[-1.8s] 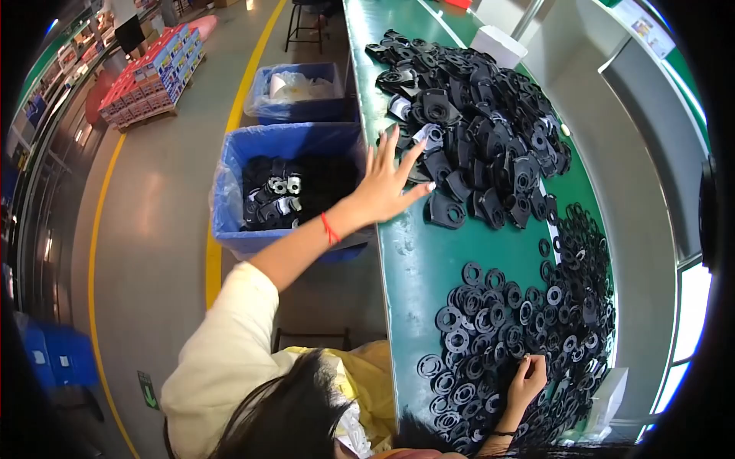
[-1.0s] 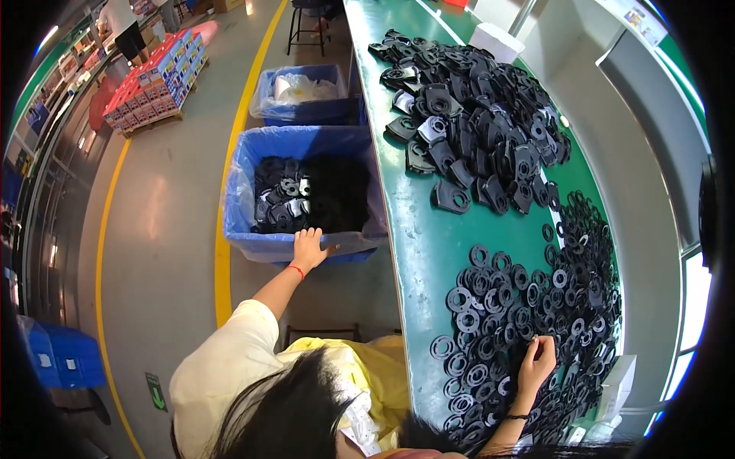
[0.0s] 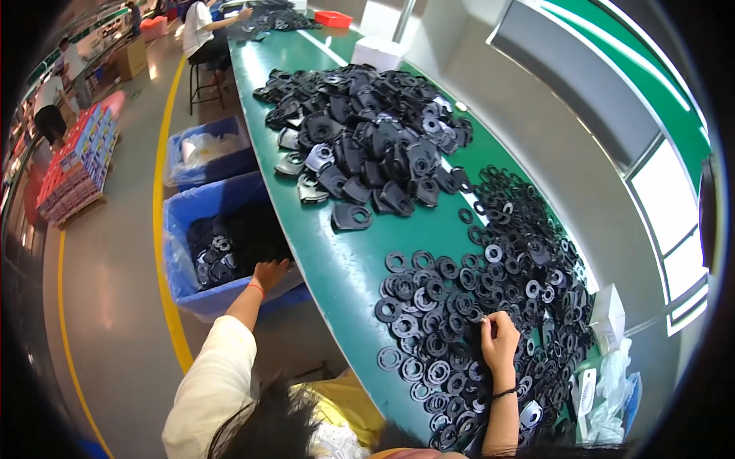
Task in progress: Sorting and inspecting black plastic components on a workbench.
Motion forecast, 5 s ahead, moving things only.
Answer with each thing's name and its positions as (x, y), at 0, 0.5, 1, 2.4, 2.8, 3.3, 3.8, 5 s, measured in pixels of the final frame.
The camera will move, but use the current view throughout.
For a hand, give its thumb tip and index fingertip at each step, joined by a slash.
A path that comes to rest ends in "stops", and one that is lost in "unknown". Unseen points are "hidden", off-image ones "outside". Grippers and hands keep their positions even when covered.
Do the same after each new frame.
shiny black plastic plate: (311, 189) (311, 189) (311, 189) (283, 159) (268, 144) hidden hidden hidden
left hand: (282, 270)/(284, 264) (250, 195)/(240, 182) (360, 221)/(341, 165) (291, 155)/(279, 129) (288, 158)/(280, 139) (256, 150)/(242, 137) (413, 373)/(446, 322) (499, 284)/(498, 300)
right hand: (487, 320)/(490, 322) (481, 319)/(485, 321) (478, 320)/(482, 321) (484, 319)/(488, 320) (481, 319)/(485, 321) (476, 318)/(482, 319) (532, 312)/(530, 313) (553, 309)/(554, 300)

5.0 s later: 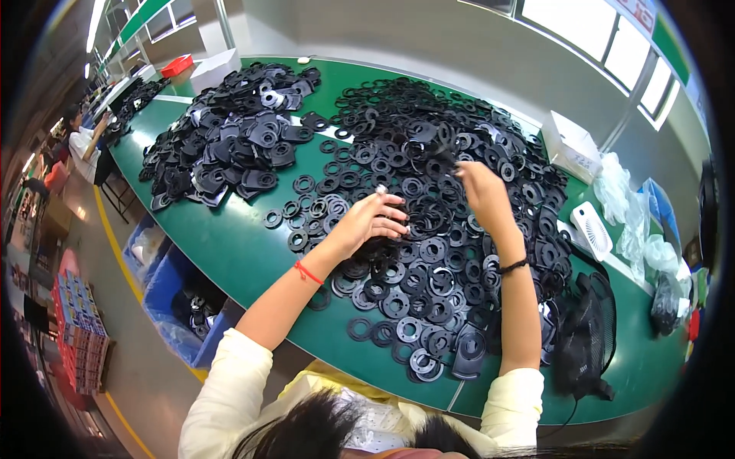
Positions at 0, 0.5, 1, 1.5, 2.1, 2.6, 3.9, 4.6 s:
black plastic plate with hole: (442, 161) (309, 166) (325, 190) (337, 193) (377, 210) (383, 219) (379, 211) (395, 232)
black plastic ring: hidden hidden hidden hidden (418, 204) (401, 212) (419, 207) (401, 222)
left hand: (379, 190)/(400, 203) (301, 154)/(298, 147) (327, 183)/(319, 180) (337, 180)/(330, 178) (373, 190)/(377, 190) (389, 206)/(388, 199) (373, 194)/(379, 189) (391, 210)/(401, 205)
right hand: (464, 176)/(460, 167) (403, 227)/(409, 206) (405, 223)/(411, 206) (404, 222)/(410, 206) (413, 202)/(417, 192) (391, 229)/(400, 194) (426, 192)/(418, 195) (414, 208)/(410, 200)

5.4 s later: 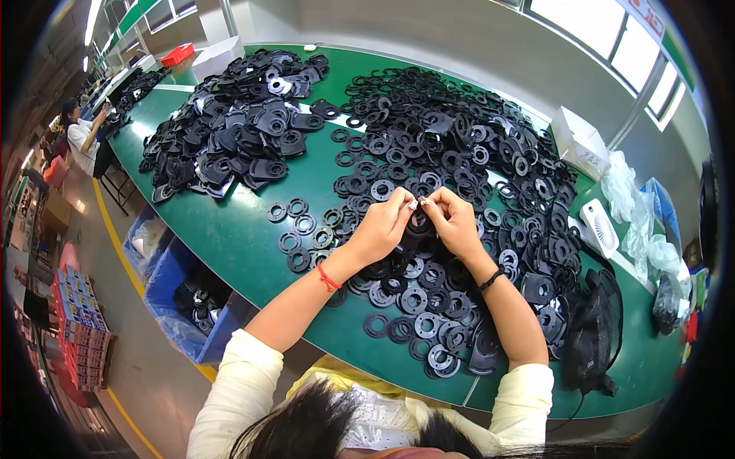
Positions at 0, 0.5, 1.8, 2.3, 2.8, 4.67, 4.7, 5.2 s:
black plastic plate with hole: (417, 227) (416, 227) (426, 190) (404, 180) (270, 118) stops
black plastic ring: (418, 220) (417, 221) (419, 198) (397, 189) hidden hidden hidden hidden
black plastic plate with hole: hidden hidden hidden hidden hidden (462, 217) (454, 224) (418, 230)
left hand: (411, 204)/(411, 205) (412, 206)/(409, 203) (404, 189)/(409, 194) (382, 176)/(385, 182) (333, 153)/(338, 149) (423, 224)/(442, 228) (417, 213)/(440, 223) (418, 219)/(426, 213)
right hand: (424, 204)/(429, 209) (425, 203)/(427, 207) (423, 205)/(426, 223) (414, 215)/(414, 219) (411, 223)/(412, 198) (486, 217)/(489, 209) (478, 220)/(479, 211) (508, 249)/(511, 228)

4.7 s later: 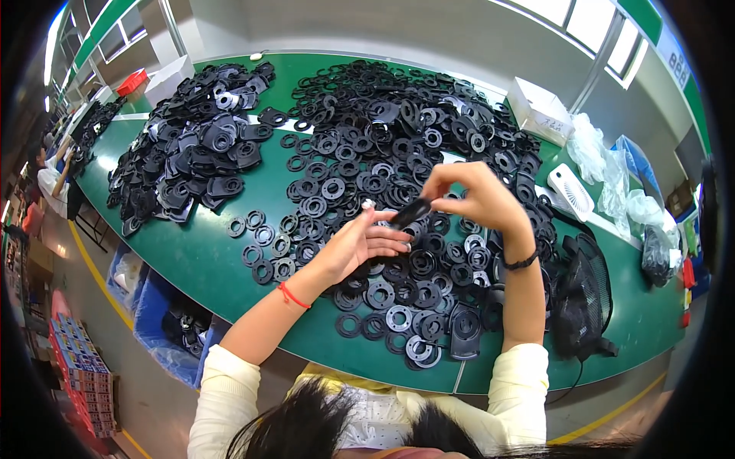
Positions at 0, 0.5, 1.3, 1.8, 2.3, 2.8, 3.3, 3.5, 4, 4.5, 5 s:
black plastic plate with hole: (410, 213) (376, 224) (383, 223) (390, 229) (381, 223) (381, 227) (381, 228) (382, 228) (378, 232) (379, 240) (371, 180)
black plastic ring: hidden (470, 223) (460, 222) (438, 194) (402, 203) (398, 198) (388, 210) (389, 210) (383, 219) (385, 227) (381, 184)
left hand: (372, 207)/(399, 213) (374, 213)/(382, 206) (373, 212)/(381, 207) (384, 222)/(388, 212) (375, 215)/(374, 204) (370, 210)/(372, 205) (371, 208)/(377, 209) (371, 207)/(377, 207) (367, 207)/(373, 210) (373, 210)/(377, 212) (350, 186)/(362, 188)
right hand: (434, 206)/(434, 195) (477, 228)/(477, 207) (462, 231)/(462, 220) (444, 202)/(442, 190) (406, 213)/(411, 212) (394, 222)/(399, 175) (386, 232)/(379, 188) (389, 232)/(384, 188) (378, 229)/(379, 198) (389, 209)/(391, 211) (400, 179)/(397, 185)

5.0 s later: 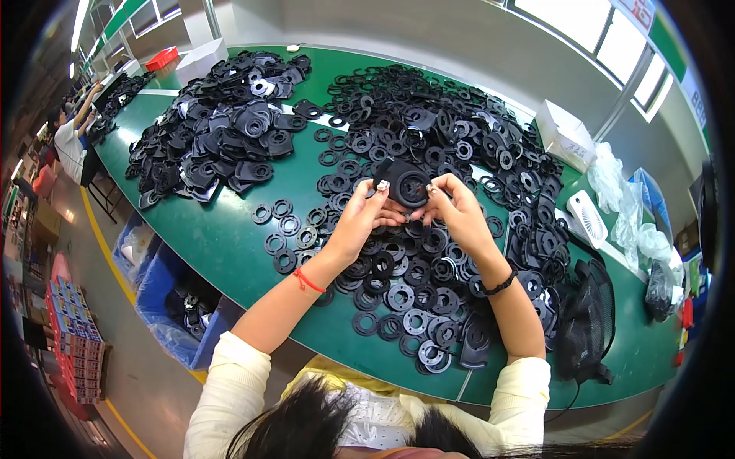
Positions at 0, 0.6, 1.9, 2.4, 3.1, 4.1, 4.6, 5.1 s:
black plastic plate with hole: (403, 184) (401, 208) (396, 193) (402, 226) (402, 226) (375, 168) (276, 157) (281, 166)
black plastic ring: (412, 188) (402, 223) (386, 199) (396, 224) (401, 219) hidden hidden hidden
left hand: (382, 187)/(392, 190) (396, 204)/(394, 201) (374, 184)/(375, 202) (391, 203)/(386, 206) (392, 201)/(392, 203) (377, 183)/(378, 185) (286, 145)/(292, 142) (307, 155)/(302, 150)
right hand: (431, 186)/(427, 191) (412, 206)/(423, 232) (409, 200)/(406, 220) (408, 208)/(409, 207) (412, 203)/(411, 199) (433, 186)/(433, 174) (437, 192)/(440, 177) (441, 210)/(447, 195)

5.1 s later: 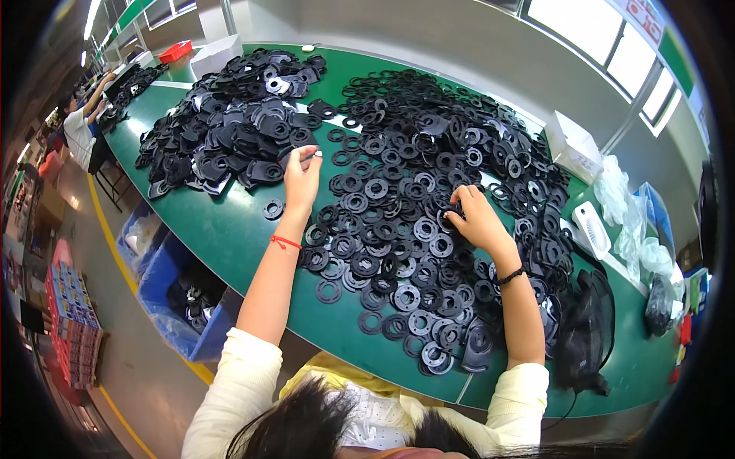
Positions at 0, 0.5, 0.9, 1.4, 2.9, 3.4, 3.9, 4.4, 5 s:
black plastic plate with hole: hidden hidden hidden hidden (438, 230) (420, 212) (410, 228) (415, 231) (420, 235)
black plastic ring: hidden hidden hidden (502, 193) (453, 195) (433, 209) (432, 193) (422, 212) (424, 221)
left hand: (320, 154)/(315, 149) (369, 178)/(369, 177) (378, 187)/(379, 186) (403, 209)/(403, 204) (410, 209)/(437, 214) (397, 199)/(415, 198) (407, 208)/(408, 206) (403, 204)/(412, 203) (420, 227)/(420, 208)
right hand: (449, 215)/(456, 201) (477, 198)/(479, 186) (468, 210)/(470, 194) (508, 185)/(511, 193) (447, 202)/(439, 202) (429, 210)/(427, 202) (436, 202)/(434, 192) (438, 222)/(421, 191) (439, 222)/(422, 195)

